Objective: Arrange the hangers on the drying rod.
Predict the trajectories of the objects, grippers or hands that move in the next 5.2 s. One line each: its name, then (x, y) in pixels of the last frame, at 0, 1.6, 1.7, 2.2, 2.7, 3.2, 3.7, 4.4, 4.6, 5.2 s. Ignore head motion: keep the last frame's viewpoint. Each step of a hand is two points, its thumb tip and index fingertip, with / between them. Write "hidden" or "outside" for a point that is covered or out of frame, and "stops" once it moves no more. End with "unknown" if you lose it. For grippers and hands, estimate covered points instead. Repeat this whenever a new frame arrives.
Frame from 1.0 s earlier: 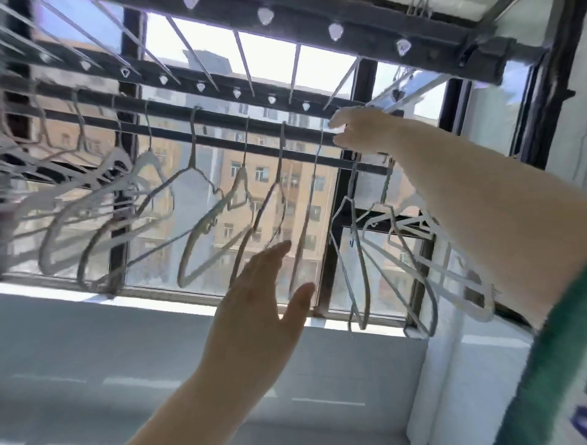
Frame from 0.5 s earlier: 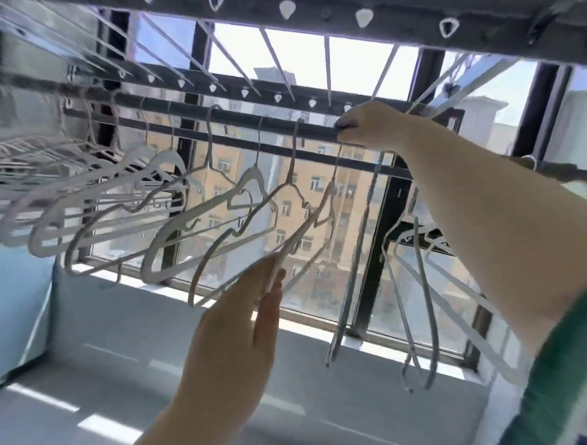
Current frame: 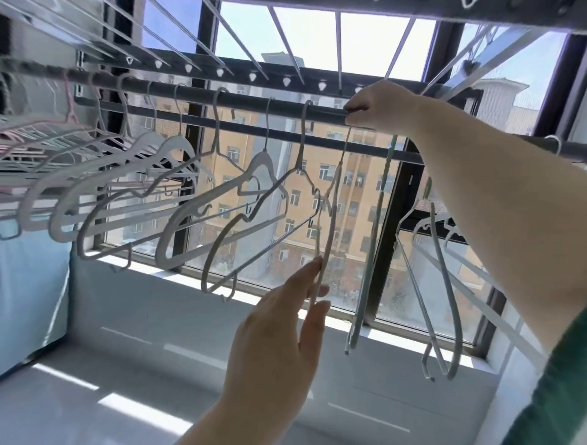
white plastic hanger: (327, 229) (373, 240) (373, 240) (373, 240) hidden hidden hidden hidden hidden hidden
white plastic hanger: (96, 182) (96, 182) (96, 182) (96, 182) (89, 171) (51, 162) (85, 176) stops
white plastic hanger: (128, 190) (128, 190) (128, 190) (128, 190) (128, 190) (128, 190) (118, 184) (113, 182) stops

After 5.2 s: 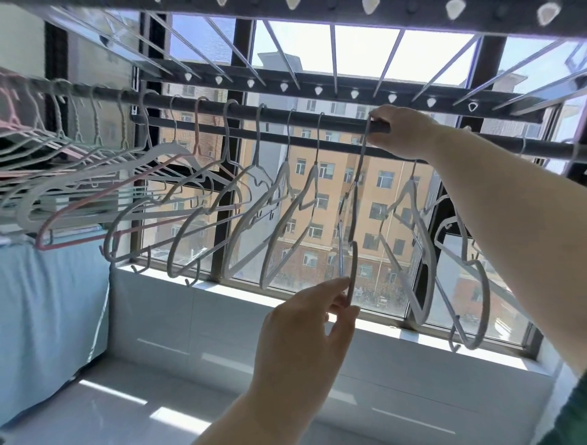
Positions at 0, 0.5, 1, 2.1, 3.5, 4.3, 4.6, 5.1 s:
white plastic hanger: (115, 186) (115, 186) (115, 186) (111, 175) (90, 174) (94, 187) stops
dusty pink metal hanger: (126, 204) (126, 204) (126, 204) (126, 204) (126, 204) (126, 201) (94, 189) (64, 191)
dark gray metal hanger: (172, 213) (172, 213) (172, 213) (172, 213) (172, 213) (172, 213) (172, 213) (163, 205)
left hand: (362, 305)/(349, 259) (328, 312)/(316, 269) outside/(16, 238) (62, 197)/(74, 188) (46, 200)/(71, 204) (81, 246)/(94, 260) (58, 248)/(71, 226) (41, 266)/(85, 216)
right hand: (366, 135)/(368, 113) (367, 123)/(370, 97) (280, 83)/(284, 75) (166, 101)/(172, 89) (168, 106)/(175, 97) (193, 99)/(197, 77) (205, 109)/(220, 91) (210, 113)/(221, 98)

